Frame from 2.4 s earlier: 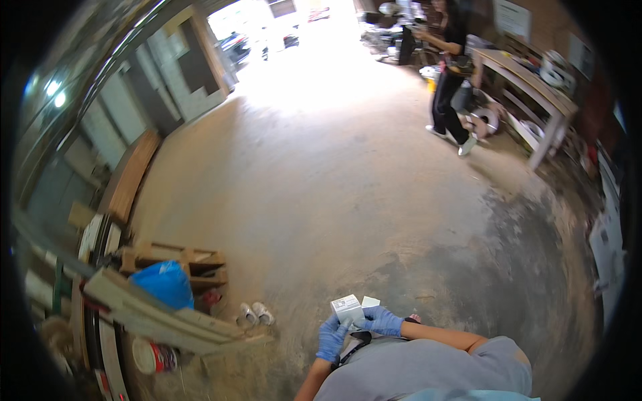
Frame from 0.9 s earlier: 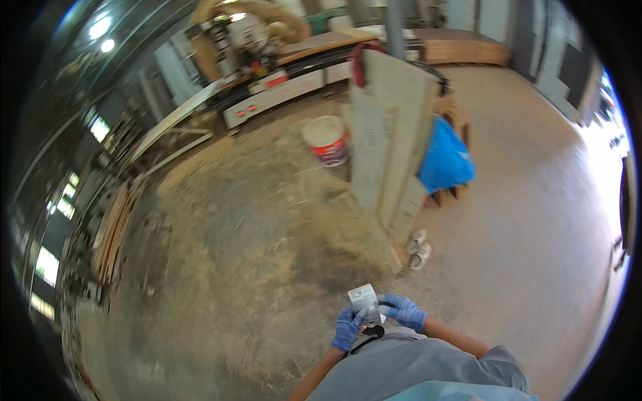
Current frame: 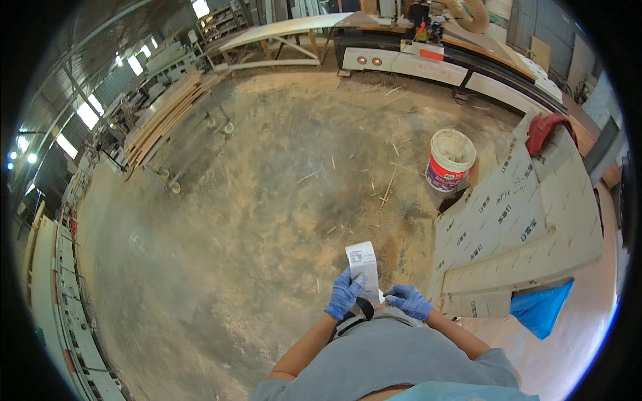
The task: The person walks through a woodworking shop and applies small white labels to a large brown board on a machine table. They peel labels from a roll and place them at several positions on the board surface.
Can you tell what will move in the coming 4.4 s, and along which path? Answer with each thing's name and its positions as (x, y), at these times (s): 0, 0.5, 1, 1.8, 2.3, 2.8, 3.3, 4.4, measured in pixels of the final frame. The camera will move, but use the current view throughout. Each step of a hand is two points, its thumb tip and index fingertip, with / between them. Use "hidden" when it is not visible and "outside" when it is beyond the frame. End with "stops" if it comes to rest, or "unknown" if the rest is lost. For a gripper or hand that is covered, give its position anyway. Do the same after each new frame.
strip of white printed labels: (364, 269) (319, 187) (319, 126) (312, 82) (310, 68) (324, 52) (326, 43) (321, 34)
left hand: (363, 276)/(364, 267) (318, 188)/(315, 181) (318, 128)/(316, 122) (311, 82)/(312, 81) (309, 66)/(311, 66) (324, 49)/(324, 49) (326, 41)/(327, 41) (320, 31)/(321, 31)
right hand: (387, 299)/(385, 296) (351, 217)/(350, 219) (327, 132)/(327, 134) (314, 83)/(315, 85) (312, 70)/(315, 72) (328, 55)/(329, 58) (329, 46)/(330, 48) (324, 36)/(326, 38)

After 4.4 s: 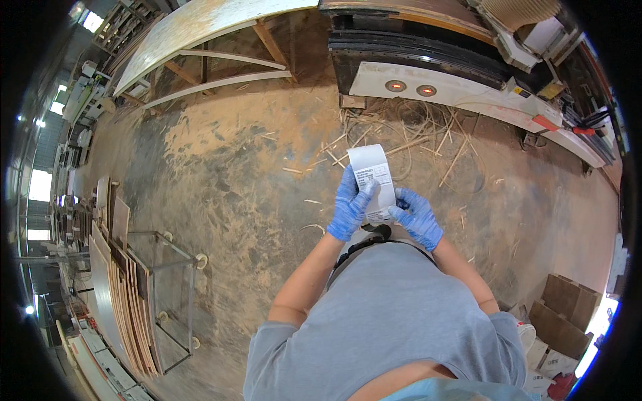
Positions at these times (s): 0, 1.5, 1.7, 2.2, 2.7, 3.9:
strip of white printed labels: (373, 180) (363, 194) (353, 194) (352, 198) (369, 201) (451, 223)
left hand: (375, 183)/(366, 160) (370, 212)/(365, 187) (364, 215)/(359, 192) (361, 220)/(358, 197) (379, 226)/(374, 197) (454, 234)/(449, 209)
right hand: (392, 208)/(391, 193) (375, 209)/(374, 196) (367, 210)/(367, 201) (361, 216)/(361, 199) (375, 218)/(374, 205) (461, 209)/(461, 204)

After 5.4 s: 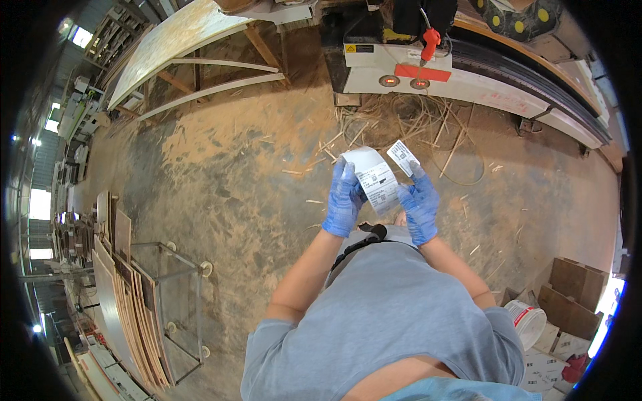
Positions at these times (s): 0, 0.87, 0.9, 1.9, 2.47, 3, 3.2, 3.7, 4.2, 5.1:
strip of white printed labels: (373, 178) (368, 158) (369, 149) (309, 75) (248, 57) (251, 29) (255, 23) (256, 7) (236, 16) (228, 20)
small white label: (403, 157) (394, 147) (394, 140) (338, 55) (336, 11) outside outside hidden hidden hidden
left hand: (352, 166)/(354, 155) (360, 150)/(363, 149) (360, 144)/(363, 143) (299, 71)/(302, 73) (241, 55)/(245, 58) (243, 26)/(246, 30) (247, 22)/(250, 25) (252, 3)/(255, 7) (235, 14)/(236, 17) (227, 16)/(231, 18)
right hand: (400, 190)/(411, 165) (401, 150)/(401, 146) (402, 143)/(402, 139) (343, 52)/(347, 47) (340, 11)/(347, 7) outside outside (340, 5)/(346, 3) (244, 11)/(248, 9) (236, 17)/(243, 8)

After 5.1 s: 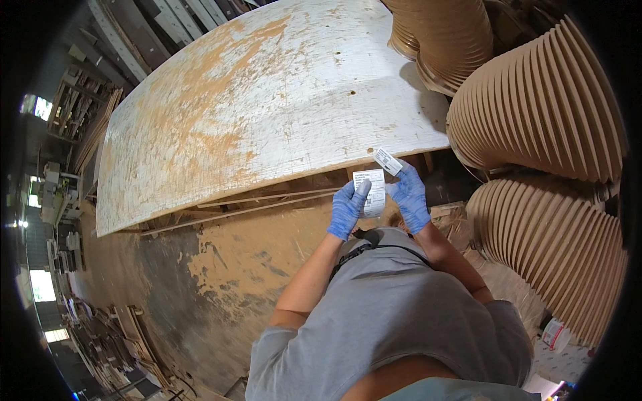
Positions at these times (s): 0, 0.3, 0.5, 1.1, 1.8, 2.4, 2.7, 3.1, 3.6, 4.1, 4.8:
strip of white printed labels: (370, 191) (368, 190) (365, 183) (364, 179) (372, 159) (386, 115) (383, 117) (394, 108) (401, 103) (396, 107) (395, 105)
small white label: (388, 161) (391, 163) (392, 167) (396, 171) (421, 151) (463, 76) (461, 77) (466, 73) stops
left hand: (369, 183)/(371, 183) (361, 175)/(365, 172) (352, 166)/(358, 164) (346, 160)/(349, 154) (370, 163)/(363, 152) (384, 118)/(376, 112) (381, 119)/(371, 114) (393, 109)/(384, 103) (401, 104)/(393, 98) (395, 108)/(387, 103) (395, 107)/(386, 102)
right hand: (387, 186)/(395, 161) (390, 189)/(398, 164) (389, 195)/(398, 169) (393, 198)/(404, 172) (426, 156)/(427, 150) (463, 77)/(469, 77) (454, 79)/(465, 72) (447, 87)/(461, 80) (487, 126)/(488, 120) (482, 128)/(484, 124) (490, 112)/(490, 111)

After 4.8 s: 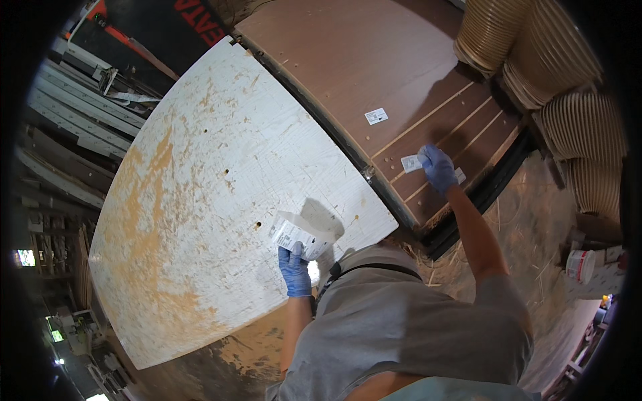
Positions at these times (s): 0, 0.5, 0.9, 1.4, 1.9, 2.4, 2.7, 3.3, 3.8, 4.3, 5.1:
strip of white printed labels: (300, 236) (294, 243) (299, 235) (286, 209) (286, 214) (281, 206) (290, 204) (286, 157) (287, 167) (286, 168) (299, 208)
small white label: (411, 162) (412, 149) stops
left hand: (299, 245)/(290, 232) (295, 251)/(287, 239) (295, 243)/(291, 233) (280, 212)/(278, 203) (262, 201)/(259, 196) (262, 199)/(258, 195) (273, 193)/(270, 190) (267, 160)/(264, 162) (282, 164)/(282, 168) (282, 163)/(281, 168) (300, 214)/(297, 210)
right hand: (422, 157)/(423, 155) (408, 159)/(412, 144) (399, 179)/(409, 148) (383, 183)/(379, 171) (320, 212)/(312, 208) (319, 216)/(310, 201) (316, 207)/(305, 195) (309, 142)/(305, 139) (290, 43)/(291, 36) (277, 61)/(287, 44) (375, 217)/(381, 200)

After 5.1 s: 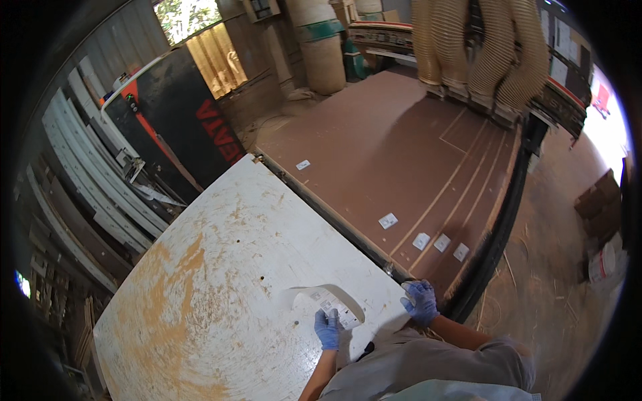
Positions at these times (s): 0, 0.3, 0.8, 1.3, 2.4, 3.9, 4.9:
strip of white printed labels: (333, 306) (360, 331) (436, 340) (538, 331) (586, 273) (587, 176) (536, 113)
left hand: (334, 311)/(331, 308) (356, 331)/(352, 325) (435, 338)/(434, 328) (541, 332)/(540, 325) (584, 278)/(585, 272) (587, 174)/(585, 171) (535, 111)/(533, 111)
right hand: (401, 301)/(403, 286) (389, 331)/(387, 323) (454, 360)/(444, 353) (530, 363)/(530, 357) (589, 279)/(591, 273) (590, 180)/(590, 179) (548, 113)/(547, 113)

